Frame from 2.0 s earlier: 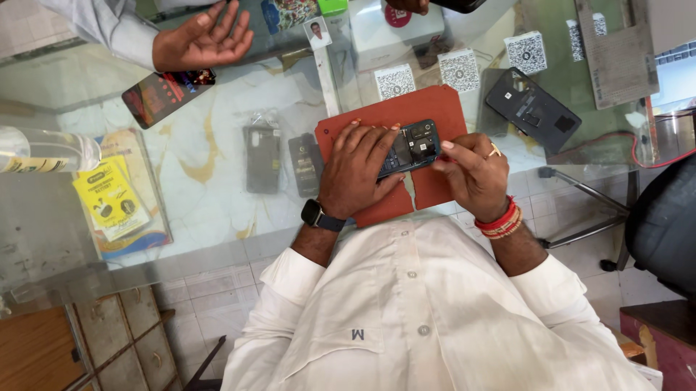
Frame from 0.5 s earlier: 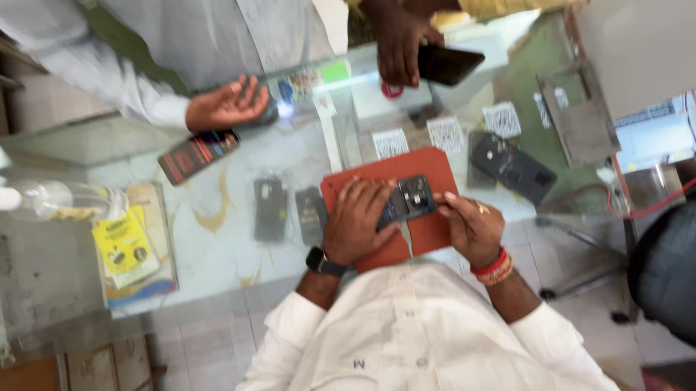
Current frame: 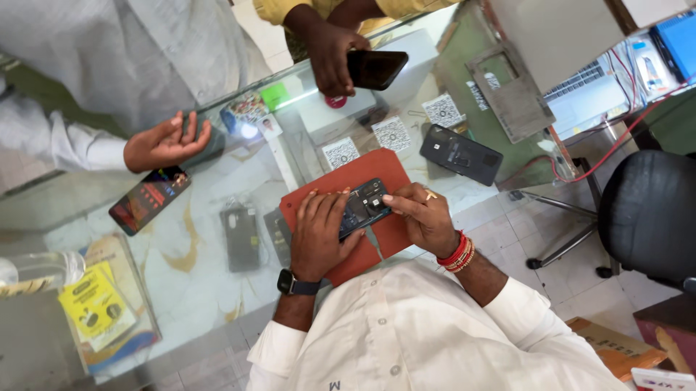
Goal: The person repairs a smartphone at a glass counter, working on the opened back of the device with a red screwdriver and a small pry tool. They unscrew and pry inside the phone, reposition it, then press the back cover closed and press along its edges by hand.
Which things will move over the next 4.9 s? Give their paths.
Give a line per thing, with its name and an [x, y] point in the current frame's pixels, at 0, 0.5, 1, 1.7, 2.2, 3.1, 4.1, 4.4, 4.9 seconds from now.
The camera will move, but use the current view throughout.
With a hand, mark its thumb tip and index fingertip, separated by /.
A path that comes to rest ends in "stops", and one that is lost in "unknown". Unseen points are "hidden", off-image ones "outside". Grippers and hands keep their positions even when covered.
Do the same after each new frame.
small red screwdriver: [394, 205] [399, 204] [400, 200] [398, 204] [403, 198] [378, 216] [375, 212] stops
left hand: [361, 231]/[347, 188] [361, 230]/[346, 189] [362, 231]/[346, 188] [362, 230]/[347, 189] [363, 232]/[347, 189] [364, 232]/[348, 189] [363, 230]/[339, 188] [330, 212]/[314, 193] [291, 204]/[285, 192]
right hand: [402, 206]/[385, 197] [393, 214]/[394, 194] [407, 199]/[396, 186] [400, 203]/[395, 189] [402, 202]/[406, 176] [374, 222]/[377, 203] [383, 208]/[368, 200] [382, 207]/[368, 199] [376, 208]/[365, 201]

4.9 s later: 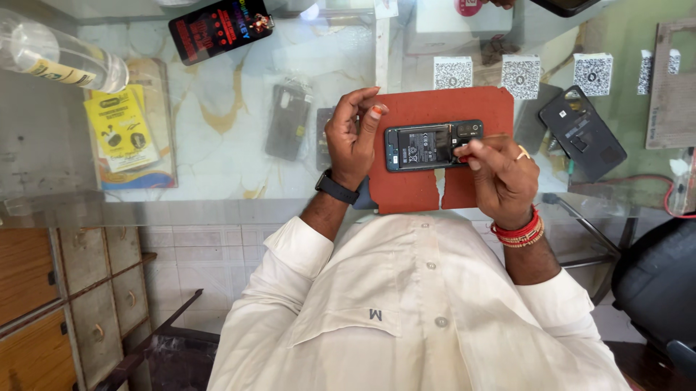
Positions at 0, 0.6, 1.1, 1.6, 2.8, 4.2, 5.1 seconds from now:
small red screwdriver: [465, 155] [462, 159] [471, 163] [469, 159] [517, 141] [503, 154] [508, 140]
left hand: [378, 107]/[376, 90] [378, 123]/[372, 104] [398, 179]/[393, 119] [397, 172]/[401, 118] stops
right hand: [471, 153]/[470, 140] [470, 158]/[468, 143] [458, 163]/[471, 146] [464, 168]/[477, 147] [507, 142]/[545, 116] [498, 150]/[514, 133] [501, 141]/[533, 117]

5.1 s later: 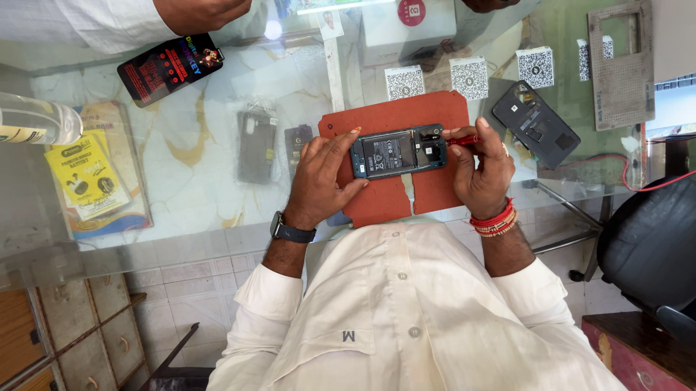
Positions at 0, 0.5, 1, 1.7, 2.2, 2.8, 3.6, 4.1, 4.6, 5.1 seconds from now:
small red screwdriver: [463, 140] [458, 143] [453, 145] [443, 146] [432, 148] [401, 148] [377, 150] [369, 154] hidden hidden
left hand: [365, 185]/[355, 129] [366, 185]/[356, 129] [366, 186]/[357, 129] [366, 187]/[356, 130] [365, 186]/[355, 129] [366, 182]/[357, 130] [367, 185]/[353, 122] [366, 182]/[352, 122] stops
right hand: [458, 142]/[480, 117] [447, 143]/[467, 126] [447, 150]/[467, 122] [439, 147]/[454, 123] [436, 150]/[438, 128] [401, 151]/[409, 122] [378, 152]/[375, 132] [363, 164]/[367, 144] [372, 154]/[348, 144] [374, 149]/[348, 139]

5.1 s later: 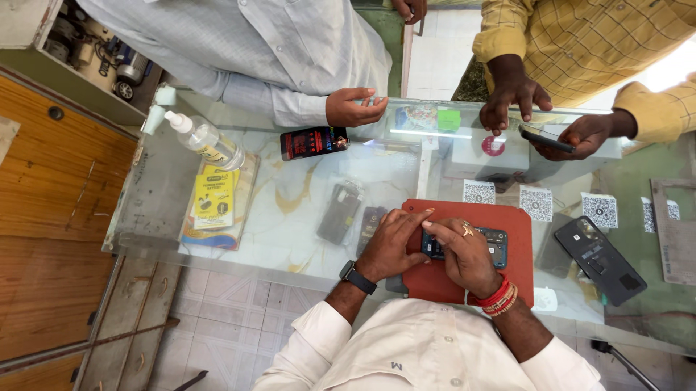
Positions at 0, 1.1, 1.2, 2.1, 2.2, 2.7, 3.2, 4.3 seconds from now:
right hand: [445, 240]/[427, 224] [432, 240]/[428, 223] [439, 237]/[429, 220] [437, 247]/[425, 230] [434, 251]/[428, 233] [440, 243]/[430, 225] [437, 246]/[435, 228] [429, 243]/[433, 228]

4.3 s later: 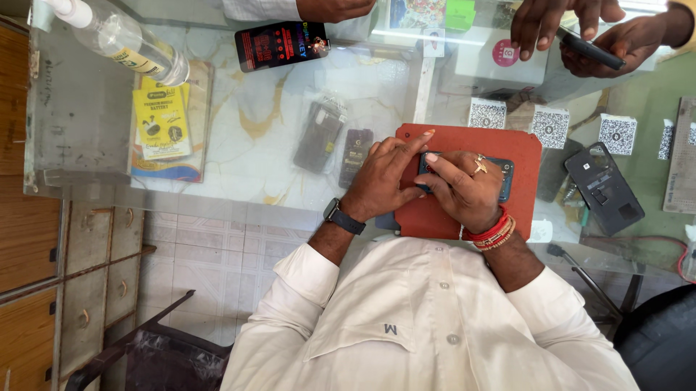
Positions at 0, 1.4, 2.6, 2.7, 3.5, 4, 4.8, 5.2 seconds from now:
left hand: [423, 195]/[430, 131] [411, 171]/[420, 137] outside [519, 30]/[516, 21] [396, 165]/[402, 151] [398, 168]/[400, 154] [409, 171]/[411, 163] [413, 172]/[414, 163]
right hand: [425, 174]/[433, 157] [433, 170]/[422, 150] [405, 175]/[402, 160] [404, 178]/[406, 163] [414, 173]/[410, 161] [418, 174]/[406, 158] [426, 171]/[431, 146] [435, 162]/[438, 137]

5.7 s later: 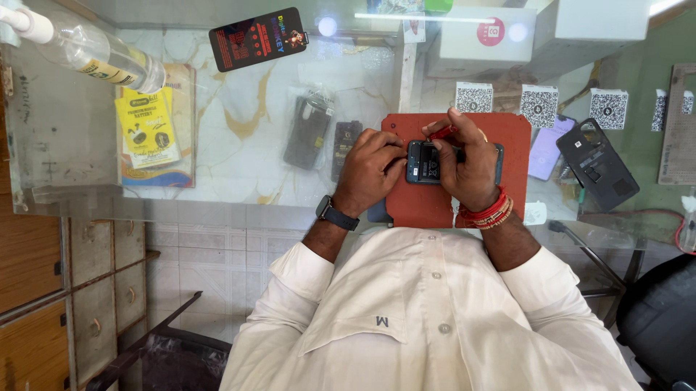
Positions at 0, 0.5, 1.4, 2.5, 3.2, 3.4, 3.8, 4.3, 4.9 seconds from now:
small red screwdriver: [442, 133] hidden hidden hidden hidden [427, 150] [422, 148] [416, 146] [422, 137]
left hand: [402, 163]/[402, 155] [406, 170]/[410, 150] [396, 174]/[398, 144] [386, 166]/[398, 135] [392, 174]/[393, 153] [395, 176]/[395, 158] [403, 176]/[407, 151] [408, 178]/[404, 146] [401, 169]/[405, 140]
right hand: [441, 138]/[454, 108] [434, 158]/[427, 130] [413, 158]/[406, 134] [389, 156]/[387, 140] [402, 158]/[398, 145] [404, 159]/[398, 143] [408, 156]/[406, 139] [422, 146]/[415, 129] [426, 139]/[421, 117]

